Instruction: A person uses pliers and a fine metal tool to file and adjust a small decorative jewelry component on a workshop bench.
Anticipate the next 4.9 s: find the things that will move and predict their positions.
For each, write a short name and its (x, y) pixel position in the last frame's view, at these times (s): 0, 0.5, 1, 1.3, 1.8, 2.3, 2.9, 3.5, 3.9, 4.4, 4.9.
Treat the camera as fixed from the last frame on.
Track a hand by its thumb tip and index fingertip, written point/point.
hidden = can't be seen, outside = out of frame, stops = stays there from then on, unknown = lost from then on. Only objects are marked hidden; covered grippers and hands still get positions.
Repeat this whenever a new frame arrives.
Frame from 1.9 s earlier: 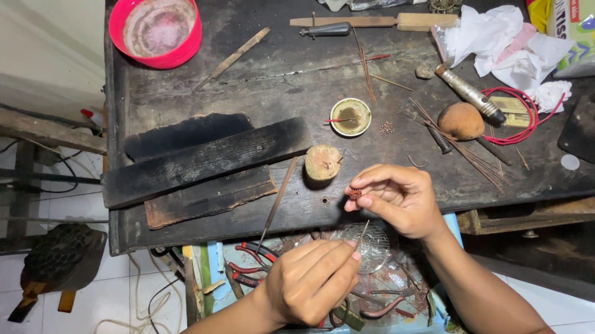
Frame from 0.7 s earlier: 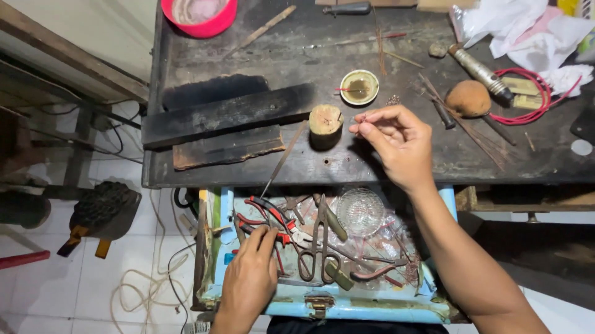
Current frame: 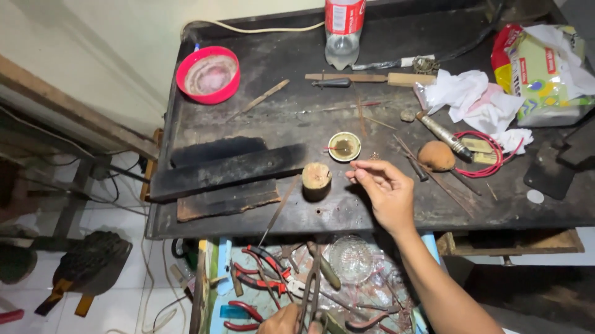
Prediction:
small copper wire ornament: (354, 169) (350, 171) (347, 175) (350, 171) (359, 167) (363, 174) (358, 181) stops
rusty loop-handled pliers: (311, 289) (318, 247) (325, 231) (322, 224) (330, 235) (335, 224) (325, 223) stops
left hand: (317, 318)/(302, 322) (312, 289)/(311, 266) (324, 255)/(320, 253) (319, 251)/(320, 249) (333, 264)/(330, 260) (317, 245)/(314, 246) (308, 247)/(308, 244) (308, 246)/(303, 249) (308, 244)/(305, 247) (307, 244)/(300, 250) (308, 245)/(304, 252)
right hand: (357, 173)/(355, 165) (355, 175)/(353, 167) (352, 179)/(352, 170) (354, 179)/(352, 167) (359, 179)/(360, 164) (365, 183)/(366, 168) (360, 189)/(363, 177) (359, 189)/(363, 177) (358, 190)/(362, 178) stops

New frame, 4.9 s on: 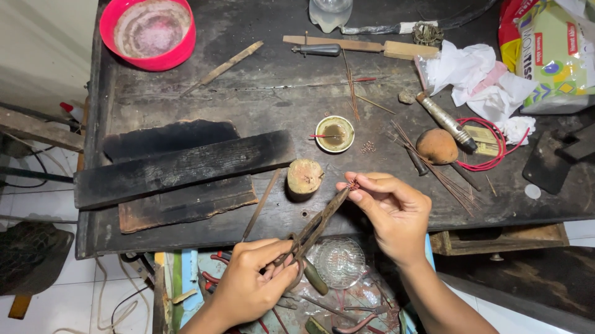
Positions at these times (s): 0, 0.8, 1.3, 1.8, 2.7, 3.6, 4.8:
small copper wire ornament: (353, 185) (361, 194) (365, 198) (359, 200) (357, 195) (354, 194) (353, 191)
rusty loop-handled pliers: (311, 231) (314, 238) (307, 242) (310, 242) stops
left hand: (294, 264)/(290, 273) (295, 268)/(293, 272) (281, 277)/(278, 279) (284, 272)/(279, 272) (283, 276)/(271, 282) (287, 275)/(277, 284) (292, 272)/(285, 284)
right hand: (354, 197)/(359, 186) (361, 198)/(375, 194) (369, 207)/(379, 201) (361, 208)/(372, 201) (357, 205)/(368, 200) (354, 203)/(365, 200) (353, 199)/(362, 199)

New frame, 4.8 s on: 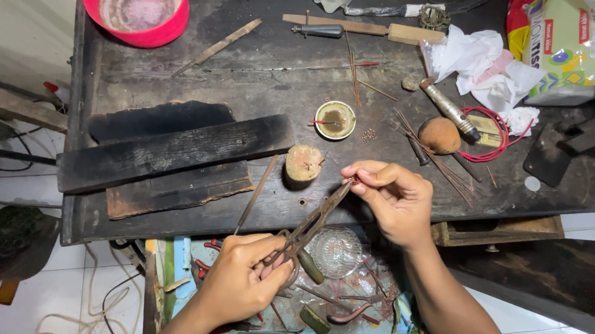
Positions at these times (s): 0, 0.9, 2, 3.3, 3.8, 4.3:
small copper wire ornament: (354, 179) (362, 180) (364, 186) (357, 188) (358, 191) (366, 203)
rusty loop-handled pliers: (310, 226) (309, 228) (311, 234) (310, 231) (311, 232) (310, 239)
left hand: (289, 262)/(282, 274) (284, 263)/(283, 266) (283, 269)/(282, 267) (283, 267)/(274, 271) (284, 264)/(292, 266) (288, 267)/(286, 272)
right hand: (354, 187)/(364, 188) (365, 188)/(377, 186) (366, 198)/(373, 190) (357, 200)/(362, 193) (358, 202)/(366, 198) (365, 207)/(380, 206)

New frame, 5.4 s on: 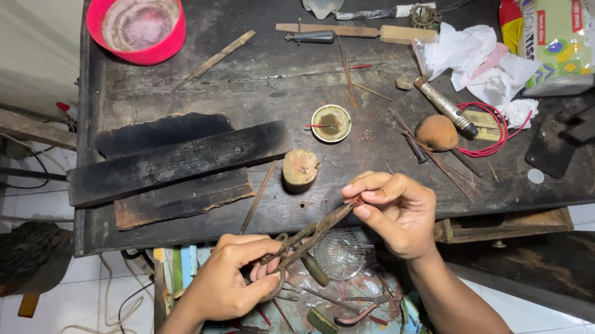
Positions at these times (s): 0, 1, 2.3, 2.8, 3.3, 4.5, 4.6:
left hand: (276, 273)/(276, 274) (276, 270)/(285, 269) (263, 274)/(260, 274) (266, 272)/(266, 276) stops
right hand: (358, 209)/(372, 205) (353, 211)/(364, 208) (358, 215)/(371, 207) (354, 215)/(360, 205) (353, 214)/(365, 195) (350, 215)/(363, 197) (351, 216)/(359, 197)

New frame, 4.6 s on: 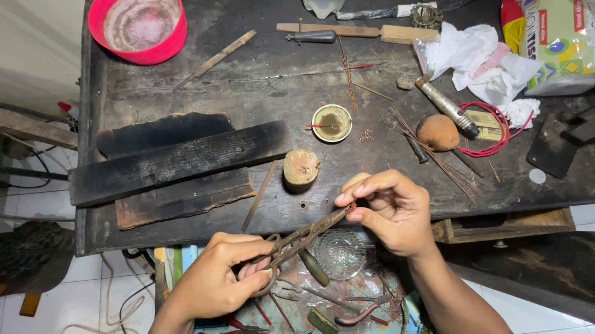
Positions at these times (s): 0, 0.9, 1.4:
left hand: (268, 271)/(268, 275) (263, 275)/(266, 271) (257, 272)/(257, 269)
right hand: (351, 216)/(359, 197) (348, 217)/(344, 213) (354, 215)/(361, 202)

